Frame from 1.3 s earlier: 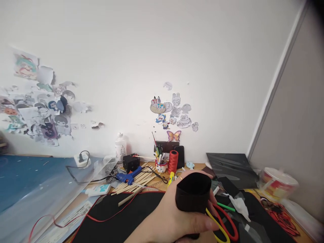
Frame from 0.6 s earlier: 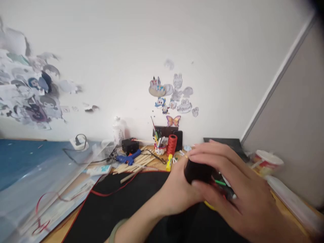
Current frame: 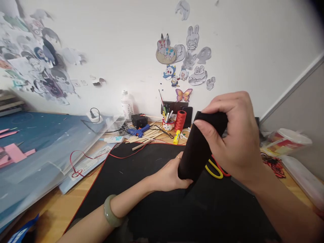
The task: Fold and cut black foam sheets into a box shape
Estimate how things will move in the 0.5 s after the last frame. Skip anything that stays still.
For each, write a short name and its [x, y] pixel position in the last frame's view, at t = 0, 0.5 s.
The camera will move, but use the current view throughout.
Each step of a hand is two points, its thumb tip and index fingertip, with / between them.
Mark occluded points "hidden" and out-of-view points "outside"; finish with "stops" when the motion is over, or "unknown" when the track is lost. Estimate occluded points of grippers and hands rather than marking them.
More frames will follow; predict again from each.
left hand: [193, 183]/[194, 158] [185, 173]/[191, 148]
right hand: [201, 118]/[204, 114] [195, 113]/[196, 109]

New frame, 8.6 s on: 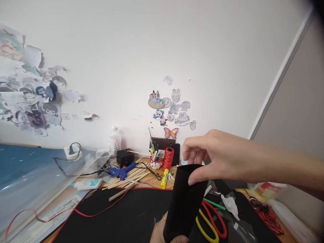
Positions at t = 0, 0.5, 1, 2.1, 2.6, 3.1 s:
right hand: [188, 177]/[191, 167] [177, 174]/[176, 175] [178, 170]/[176, 171] [186, 172]/[182, 175] [191, 176]/[187, 179] [194, 181]/[192, 188]

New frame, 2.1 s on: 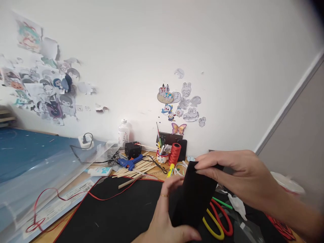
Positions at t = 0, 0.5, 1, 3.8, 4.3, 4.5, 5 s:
black foam sheet: [191, 202] [198, 206] [201, 203] [225, 213] [219, 223] [217, 226] [206, 216]
left hand: [202, 237]/[181, 179] [197, 179]/[197, 167] [200, 181]/[202, 172] [204, 204]/[227, 204] [204, 199]/[220, 206] [203, 195]/[220, 198] [197, 184]/[209, 183]
right hand: [200, 167]/[196, 170] [205, 172]/[202, 175] [209, 177]/[206, 184] unknown

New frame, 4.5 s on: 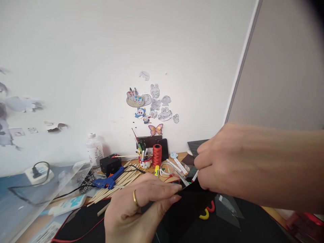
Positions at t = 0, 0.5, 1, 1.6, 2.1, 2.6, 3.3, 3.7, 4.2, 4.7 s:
black foam sheet: [185, 219] [177, 213] [177, 212] [163, 194] [149, 182] [151, 171] [161, 167] [168, 194] [167, 186] [165, 185]
left hand: [173, 194]/[181, 194] [167, 185]/[172, 183] [163, 184]/[169, 183] [150, 162]/[146, 159] [132, 151]/[130, 150] [134, 149]/[132, 147] [167, 172]/[163, 164] [180, 191]/[175, 183] [179, 187]/[174, 176] [178, 184]/[175, 179]
right hand: [196, 164]/[219, 175] [223, 178]/[216, 189] [193, 198]/[179, 158] [162, 180]/[159, 163] [144, 217]/[144, 194] [144, 212]/[145, 199] [149, 214]/[151, 198] [160, 242]/[155, 206] [180, 168]/[178, 136] [160, 155]/[158, 160]

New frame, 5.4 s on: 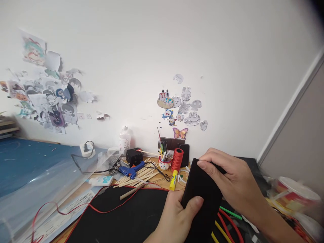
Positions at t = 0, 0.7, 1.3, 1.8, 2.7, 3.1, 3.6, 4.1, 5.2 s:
black foam sheet: [202, 206] outside outside outside outside outside outside outside outside
left hand: [205, 196]/[210, 198] [222, 211]/[216, 205] outside outside outside outside outside outside outside/[154, 242]
right hand: [200, 161]/[202, 172] [228, 202]/[226, 210] outside [217, 215]/[217, 226] [206, 234]/[209, 242] [206, 236]/outside [206, 234]/outside [205, 233]/[207, 230] outside/[195, 236]

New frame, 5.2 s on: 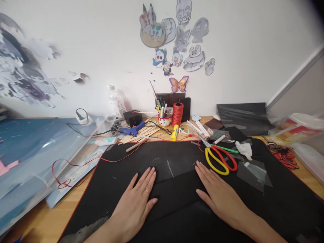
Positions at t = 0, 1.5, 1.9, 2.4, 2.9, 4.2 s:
black foam sheet: [173, 196] [173, 214] [177, 194] [174, 176] [196, 173] [191, 192]
left hand: [155, 196]/[159, 174] [153, 175]/[153, 172] [152, 155]/[151, 152] [151, 162]/[150, 145] [197, 231]/[209, 209] unknown
right hand: [198, 190]/[195, 168] outside/[217, 239] [224, 237]/[210, 212] [204, 177]/[197, 160] [210, 161]/[213, 168] [203, 216]/[199, 192]

